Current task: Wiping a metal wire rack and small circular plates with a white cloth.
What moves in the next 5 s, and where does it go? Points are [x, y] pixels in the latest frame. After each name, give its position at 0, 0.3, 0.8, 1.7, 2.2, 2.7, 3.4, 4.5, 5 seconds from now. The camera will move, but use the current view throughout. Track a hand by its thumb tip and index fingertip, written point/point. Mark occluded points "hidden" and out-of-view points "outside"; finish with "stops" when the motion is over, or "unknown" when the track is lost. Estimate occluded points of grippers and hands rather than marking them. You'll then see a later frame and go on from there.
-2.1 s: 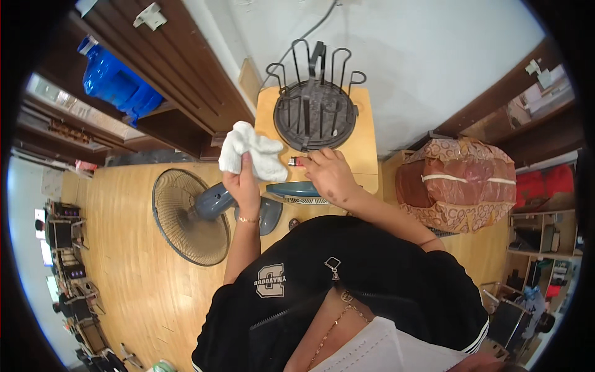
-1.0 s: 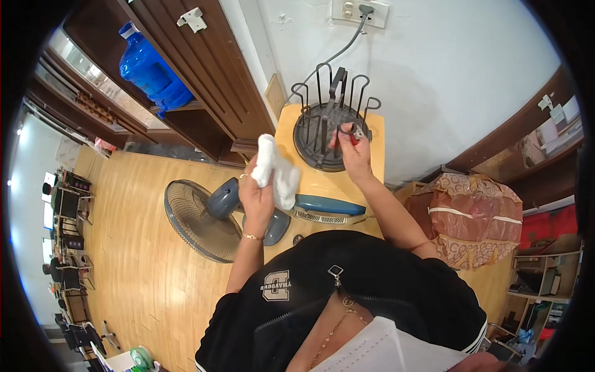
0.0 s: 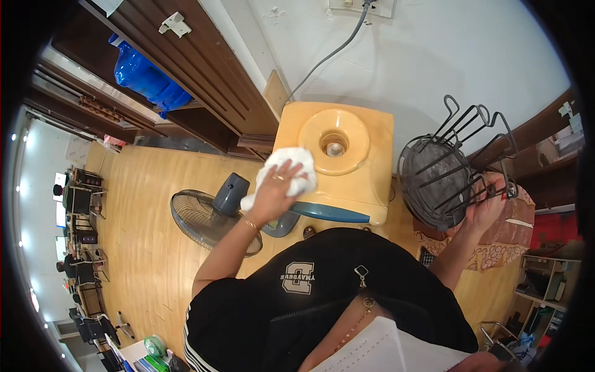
white cloth: [286, 172] [285, 137] [317, 106] [357, 178] [356, 107] [350, 100] [377, 174] [284, 208] [332, 152]
black metal wire rack: [452, 166] [454, 170] [459, 187] [466, 199] [469, 218] [467, 222] [467, 210] [468, 218] [472, 216]
round dark gray plate: [435, 180] [436, 186] [442, 200] [450, 210] [450, 228] [450, 234] [451, 223] [450, 233] [456, 230]
red lighter: [507, 193] [506, 198] [506, 213] [507, 221] [506, 244] [498, 253] [508, 230] [519, 234] [519, 226]
left hand: [300, 194]/[306, 174] [287, 143]/[285, 130] [336, 99]/[329, 99] [366, 217]/[386, 198] [381, 108]/[366, 102] [374, 101]/[359, 91] [402, 201]/[410, 177] [288, 197]/[279, 200] [353, 168]/[348, 149]
right hand: [501, 178]/[490, 179] [503, 183]/[492, 185] [502, 198]/[494, 200] [505, 210]/[496, 209] [504, 235]/[498, 233] [497, 244]/[495, 238] [503, 222]/[499, 217] [515, 225]/[505, 224] [517, 216]/[508, 215]

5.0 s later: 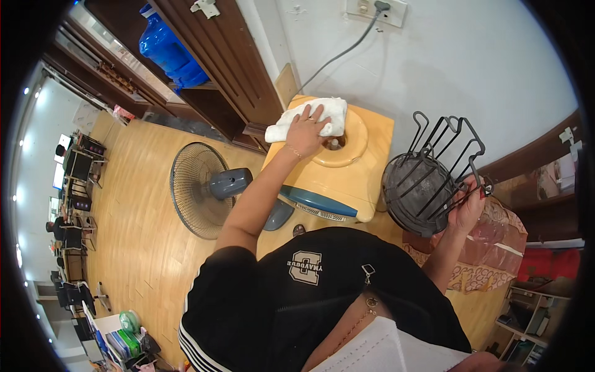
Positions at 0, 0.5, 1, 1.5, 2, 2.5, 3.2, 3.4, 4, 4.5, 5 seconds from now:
white cloth: [311, 118] [336, 187] [278, 271] [272, 261] [318, 244] [319, 237] [319, 228] [321, 233] [360, 187] [417, 145] [387, 106]
black metal wire rack: [431, 177] [426, 154] [415, 157] stops
round dark gray plate: [418, 193] [409, 173] [406, 184] [402, 182] [408, 180] stops
red lighter: [483, 191] [478, 169] [476, 162] [474, 171] [442, 239] [464, 196] [430, 235] [408, 244] [417, 245] stops
left hand: [328, 134]/[325, 117] [334, 215]/[350, 203] [264, 262]/[265, 252] [255, 249]/[256, 236] [312, 223]/[314, 210] [307, 220]/[308, 203] [306, 211]/[307, 198] [312, 211]/[313, 200] [363, 188]/[348, 155] [422, 161]/[420, 140] [398, 70]/[388, 77]
right hand: [480, 180]/[470, 178] [473, 156]/[462, 157] [466, 148]/[455, 151] [467, 157]/[454, 154] [431, 243]/[438, 233] [459, 199]/[463, 184] [429, 245]/[429, 231] [410, 252]/[412, 238] [465, 224]/[486, 203] [443, 175]/[452, 135] [449, 177]/[476, 127]

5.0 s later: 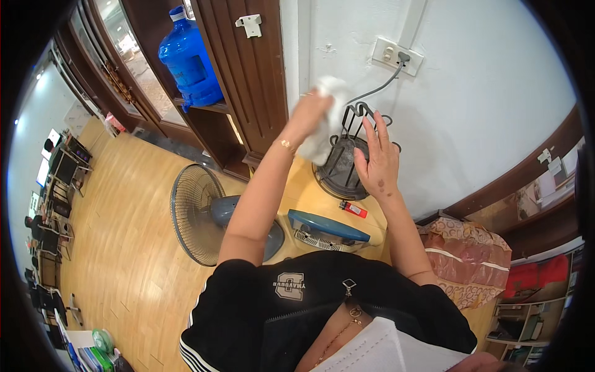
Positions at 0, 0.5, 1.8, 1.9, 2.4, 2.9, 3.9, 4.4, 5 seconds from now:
white cloth: [325, 119] [316, 112] [285, 92] [306, 104] [321, 155] [327, 175] [309, 195] stops
left hand: [330, 99]/[328, 104] [307, 90]/[307, 91] [324, 97]/[332, 97] [344, 108]/[352, 106] [323, 138]/[328, 132] [319, 167]/[325, 160] [315, 196]/[317, 180] [326, 189]/[322, 168] [325, 190]/[322, 173]
right hand: [360, 153]/[367, 120] [361, 152]/[374, 117] [364, 150]/[374, 116] [365, 150]/[376, 116] [364, 147]/[372, 115] [365, 149]/[372, 117] [372, 153]/[375, 130] [377, 180]/[375, 185] [377, 176]/[377, 180]

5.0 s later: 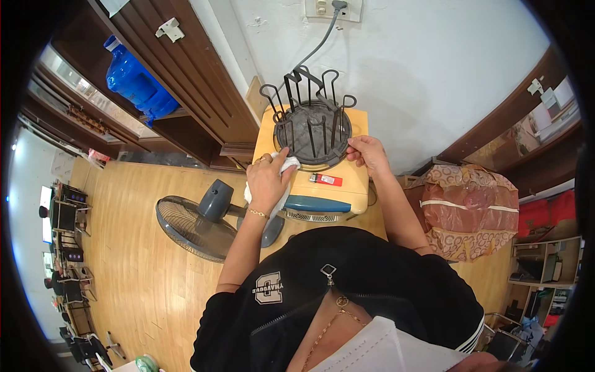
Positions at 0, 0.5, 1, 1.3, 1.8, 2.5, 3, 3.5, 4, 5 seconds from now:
white cloth: [279, 179] [280, 183] [281, 169] [283, 164] [284, 165] [274, 185] [277, 183] [278, 183] [278, 183] [275, 179]
left hand: [293, 168]/[286, 150] [290, 167]/[285, 150] [305, 135]/[277, 137] [306, 127]/[285, 131] [299, 124]/[286, 127] [283, 154]/[278, 148] [284, 152]/[280, 148] [284, 151]/[280, 149] [283, 151]/[279, 146] [276, 147]/[271, 142]
right hand: [349, 138]/[350, 143] [351, 137]/[353, 142] [349, 137]/[352, 143] [349, 137]/[352, 144] [347, 140]/[350, 146] [352, 135]/[355, 141] [354, 136]/[356, 140] [353, 135]/[355, 137] [347, 114]/[347, 117] [351, 126]/[349, 120]

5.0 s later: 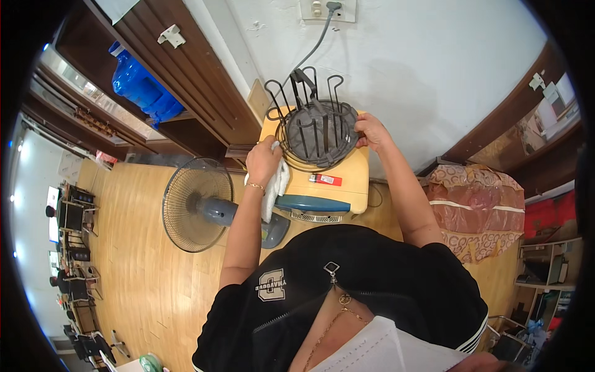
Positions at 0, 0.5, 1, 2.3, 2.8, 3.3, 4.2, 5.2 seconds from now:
white cloth: [277, 179] [278, 182] [277, 183] [279, 180] [278, 181] [278, 180] [294, 193] [289, 227]
round dark gray plate: [322, 133] [323, 129] [324, 129] [351, 112] [353, 114] [395, 122] [319, 210] [314, 252]
left hand: [278, 148]/[274, 144] [278, 147]/[276, 144] [279, 148]/[278, 142] [280, 146]/[279, 143] [281, 146]/[279, 145] [282, 145]/[278, 145] [297, 194]/[292, 181] [296, 239]/[300, 229]
right hand: [354, 127]/[351, 121] [355, 121]/[355, 111] [358, 117]/[359, 107] [375, 97]/[373, 90] [369, 95]/[364, 88] [423, 110]/[418, 109] [349, 210]/[343, 184] [345, 248]/[330, 232]

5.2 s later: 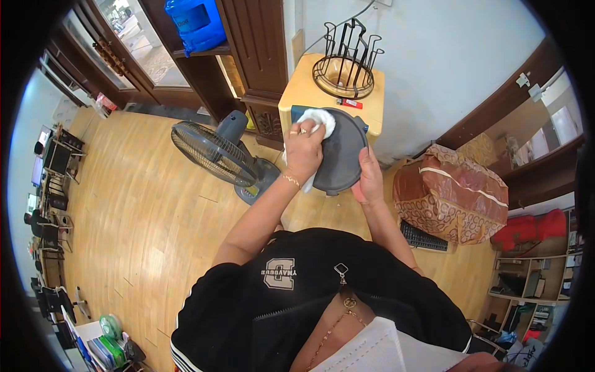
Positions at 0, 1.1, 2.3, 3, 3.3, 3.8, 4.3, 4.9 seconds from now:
white cloth: [314, 128] [312, 149] [294, 132] [276, 147] [256, 134] [283, 125] [283, 149] [288, 146]
round dark gray plate: [336, 151] [304, 136] [290, 129] [283, 117] [280, 122] [279, 120] [290, 120] [288, 122]
left hand: [318, 142]/[324, 131] [318, 164]/[327, 154] [300, 145]/[306, 134] [284, 151]/[284, 151] [270, 142]/[270, 141] [291, 138]/[296, 129] [284, 160]/[289, 151] [292, 159]/[301, 151]
right hand: [367, 147]/[353, 135] [336, 132]/[316, 134] [314, 125]/[302, 124] [301, 116]/[293, 112] [298, 123]/[291, 116] [302, 121]/[293, 116] [313, 118]/[302, 112] [314, 114]/[300, 113]

